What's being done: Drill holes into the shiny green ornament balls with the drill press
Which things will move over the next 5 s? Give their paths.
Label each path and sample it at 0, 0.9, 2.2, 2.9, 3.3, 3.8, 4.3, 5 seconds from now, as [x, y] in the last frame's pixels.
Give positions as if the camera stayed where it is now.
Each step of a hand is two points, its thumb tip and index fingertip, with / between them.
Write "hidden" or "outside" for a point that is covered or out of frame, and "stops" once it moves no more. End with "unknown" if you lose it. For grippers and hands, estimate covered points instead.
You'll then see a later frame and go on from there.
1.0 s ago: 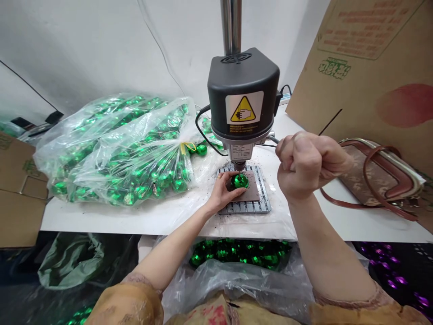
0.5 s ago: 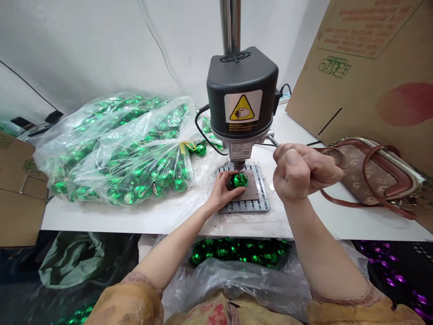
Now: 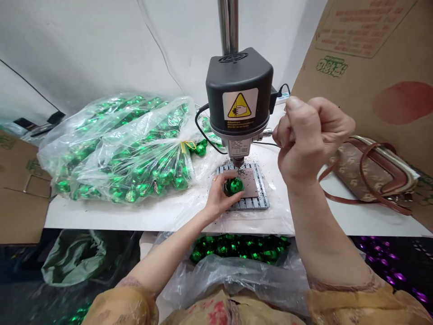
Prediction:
shiny green ornament ball: [200, 148] [202, 154] [240, 177] [240, 178] [239, 176] [239, 177] [240, 178] hidden
left hand: [242, 193]/[235, 180] [211, 157]/[208, 153] [244, 185]/[237, 171] [245, 187]/[237, 171] [245, 187]/[237, 171] [245, 187]/[237, 172] [246, 186]/[238, 171] [220, 269]/[216, 249]
right hand: [290, 100]/[300, 141] [293, 105]/[299, 144] [292, 100]/[299, 141] [292, 81]/[298, 125] [291, 129]/[303, 157] [283, 148]/[299, 169] [287, 142]/[297, 168] [292, 84]/[299, 123]

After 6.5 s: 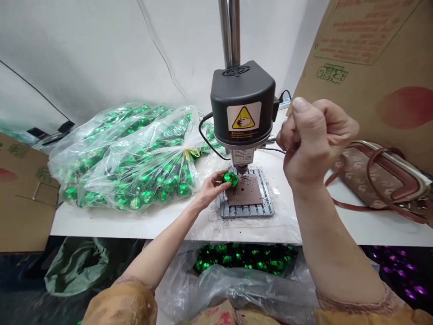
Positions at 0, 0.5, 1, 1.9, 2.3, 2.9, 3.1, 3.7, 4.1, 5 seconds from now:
drill press feed lever: [277, 140] [278, 140] [278, 140] [278, 147] [278, 149] [277, 142] [275, 143] [272, 139] [274, 139] [278, 141]
shiny green ornament ball: [231, 180] [241, 184] [243, 184] [244, 184] [244, 185] [224, 244] hidden hidden hidden hidden
left hand: [231, 182]/[229, 171] [244, 189]/[238, 175] [250, 192]/[242, 177] [250, 193]/[242, 177] [249, 193]/[242, 178] [232, 253]/[229, 233] [217, 279]/[222, 259] unknown
right hand: [297, 99]/[301, 141] [300, 98]/[302, 141] [294, 108]/[304, 146] [289, 153]/[303, 175] [282, 165]/[301, 184] [295, 101]/[307, 138] [298, 105]/[307, 141] [295, 110]/[302, 148] [294, 114]/[299, 150] [297, 111]/[304, 149]

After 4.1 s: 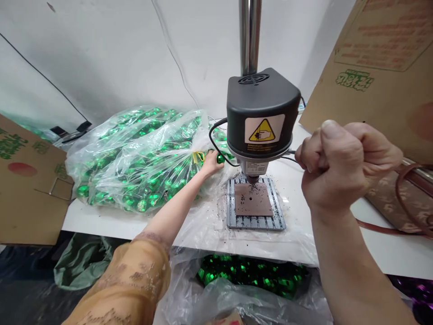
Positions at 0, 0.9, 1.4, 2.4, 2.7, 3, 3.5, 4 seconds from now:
drill press feed lever: [296, 153] [301, 156] [301, 154] [300, 158] [299, 160] [298, 161] [300, 152] [298, 154]
shiny green ornament ball: hidden [245, 189] [251, 193] [253, 194] [253, 194] [253, 193] [248, 195] hidden
right hand: [322, 127]/[326, 167] [327, 125]/[332, 166] [326, 124]/[331, 165] [321, 158]/[335, 186] [314, 171]/[325, 195] [308, 176]/[322, 198] [312, 100]/[327, 139] [318, 94]/[335, 133]

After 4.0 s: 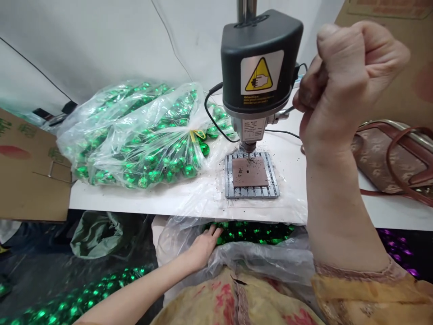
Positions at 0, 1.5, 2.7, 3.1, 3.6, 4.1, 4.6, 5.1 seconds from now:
drill press feed lever: [293, 108] [297, 105] [300, 105] [296, 110] [293, 118] [292, 122] [294, 112] [291, 111]
shiny green ornament ball: [204, 149] [232, 159] [250, 166] [249, 166] [250, 165] [250, 166] [234, 203] hidden
right hand: [320, 29]/[333, 75] [328, 19]/[324, 88] [333, 21]/[331, 91] [325, 78]/[323, 127] [311, 118]/[318, 148] [300, 135]/[312, 160] [333, 31]/[338, 82] [327, 39]/[331, 94]

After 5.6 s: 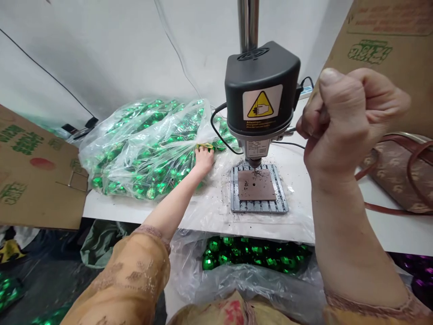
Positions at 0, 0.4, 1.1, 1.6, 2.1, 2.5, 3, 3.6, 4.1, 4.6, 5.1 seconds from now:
drill press feed lever: [296, 129] [298, 130] [302, 128] [302, 132] [302, 131] [300, 132] [298, 135] [298, 140] [300, 131] [296, 134] [294, 130]
shiny green ornament ball: [205, 153] [232, 168] [251, 174] [255, 178] [258, 179] [257, 179] [257, 179] [257, 179] [247, 182] hidden hidden
left hand: [214, 159]/[213, 153] [230, 164]/[227, 158] [252, 180]/[246, 166] [258, 184]/[250, 171] [262, 187]/[254, 172] [262, 188]/[254, 172] [262, 188]/[254, 172] [262, 188]/[254, 172] [255, 188]/[243, 177] [232, 258]/[241, 252] [220, 151]/[219, 149]
right hand: [327, 73]/[328, 121] [325, 71]/[326, 123] [334, 71]/[332, 124] [342, 71]/[327, 123] [344, 74]/[327, 124] [331, 103]/[335, 148] [321, 130]/[336, 161] [307, 152]/[321, 176] [324, 76]/[335, 119] [327, 78]/[336, 122] [326, 85]/[329, 131]

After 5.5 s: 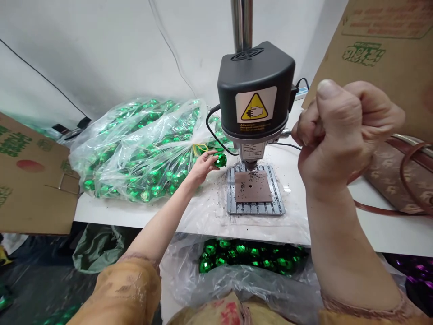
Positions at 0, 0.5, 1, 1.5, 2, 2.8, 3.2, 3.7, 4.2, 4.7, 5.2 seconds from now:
drill press feed lever: [292, 133] [295, 135] [296, 134] [296, 138] [293, 142] [295, 139] [294, 140] [291, 137] [291, 134] [296, 134] [301, 133]
shiny green ornament ball: [220, 160] [242, 176] [251, 182] [253, 182] [252, 182] [253, 183] [236, 254] hidden hidden hidden hidden
shiny green ornament ball: hidden hidden hidden hidden hidden hidden hidden hidden hidden [232, 176] [248, 179]
left hand: [220, 156]/[219, 152] [242, 177]/[240, 165] [257, 189]/[249, 172] [260, 189]/[250, 174] [259, 189]/[250, 174] [260, 189]/[249, 175] [242, 264]/[241, 246] [215, 173]/[223, 170] unknown
right hand: [325, 87]/[326, 135] [323, 87]/[325, 134] [329, 83]/[327, 133] [322, 116]/[332, 158] [315, 143]/[326, 170] [316, 117]/[323, 158] [322, 94]/[334, 138] [323, 98]/[323, 143] [320, 101]/[321, 146] [326, 94]/[330, 143] [328, 99]/[328, 142]

